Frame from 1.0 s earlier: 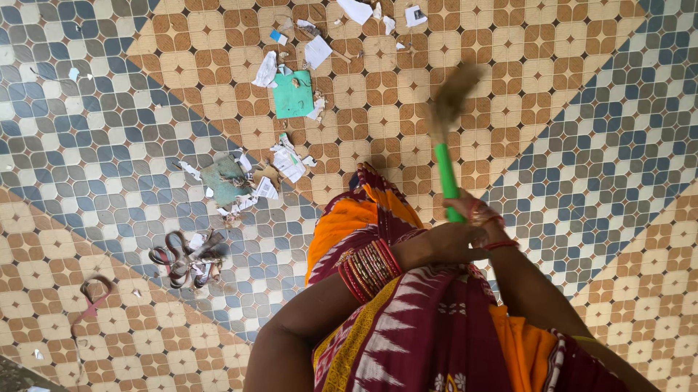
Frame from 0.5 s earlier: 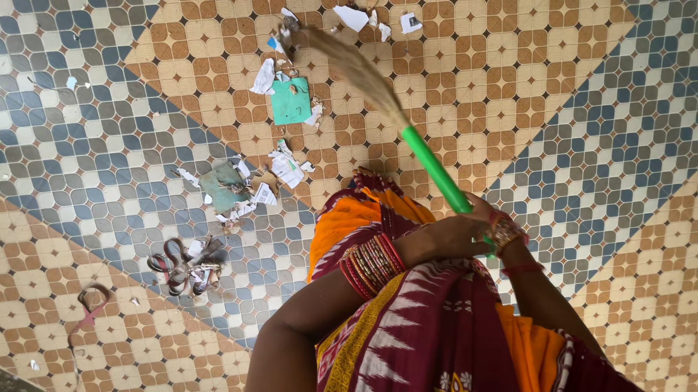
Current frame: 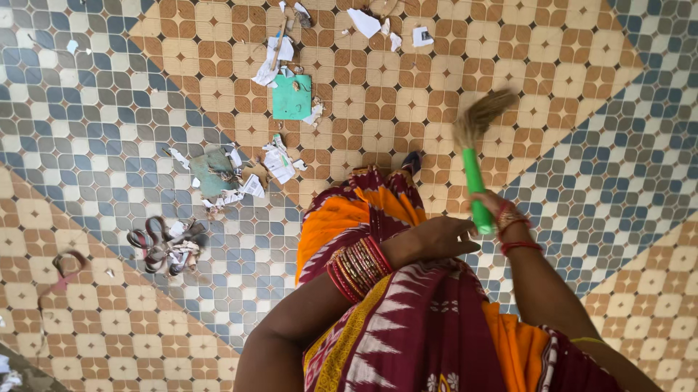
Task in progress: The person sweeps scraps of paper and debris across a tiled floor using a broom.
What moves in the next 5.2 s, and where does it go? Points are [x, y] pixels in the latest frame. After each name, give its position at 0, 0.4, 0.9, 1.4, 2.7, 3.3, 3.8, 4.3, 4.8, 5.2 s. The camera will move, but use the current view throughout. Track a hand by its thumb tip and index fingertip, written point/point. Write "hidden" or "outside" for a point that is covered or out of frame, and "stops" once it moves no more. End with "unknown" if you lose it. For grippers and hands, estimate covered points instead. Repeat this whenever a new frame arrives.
grass broom with green handle: [469, 152] [405, 98] [530, 110] [430, 86] [575, 63] [473, 36] [542, 34] [604, 103] [668, 32] outside
torn white paper scrap: [363, 23] [347, 11] [285, 1] stops
white paper scrap with black print: [422, 36] [370, 6] [289, 15] stops
left hand: [475, 249]/[472, 235] [515, 232]/[509, 221] [532, 226]/[521, 215] [558, 212]/[547, 204] [572, 171]/[565, 159] [575, 118]/[563, 118] [564, 108]/[564, 105] [608, 61]/[592, 64] [631, 55]/[605, 65] [638, 49]/[617, 57]
right hand: [467, 193]/[465, 196] [442, 169]/[441, 146] [522, 177]/[523, 169] [453, 152]/[450, 136] [557, 144]/[559, 137] [491, 105]/[490, 95] [534, 128]/[538, 121] [578, 121]/[570, 130] [631, 55]/[625, 63] [634, 45]/[634, 52]

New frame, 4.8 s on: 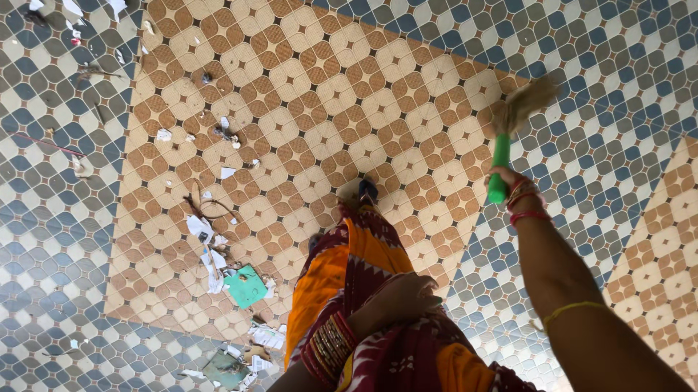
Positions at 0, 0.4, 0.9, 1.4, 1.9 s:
grass broom with green handle: [503, 136] [478, 97] [377, 134] [268, 219] [309, 209]
left hand: [440, 302]/[433, 288] [446, 286]/[440, 274] [432, 295]/[427, 277] [383, 322]/[381, 303] [365, 329]/[364, 305]
right hand: [483, 170]/[483, 172] [480, 158]/[488, 153] [408, 199]/[411, 178] [330, 253]/[323, 227] [367, 247]/[359, 225]

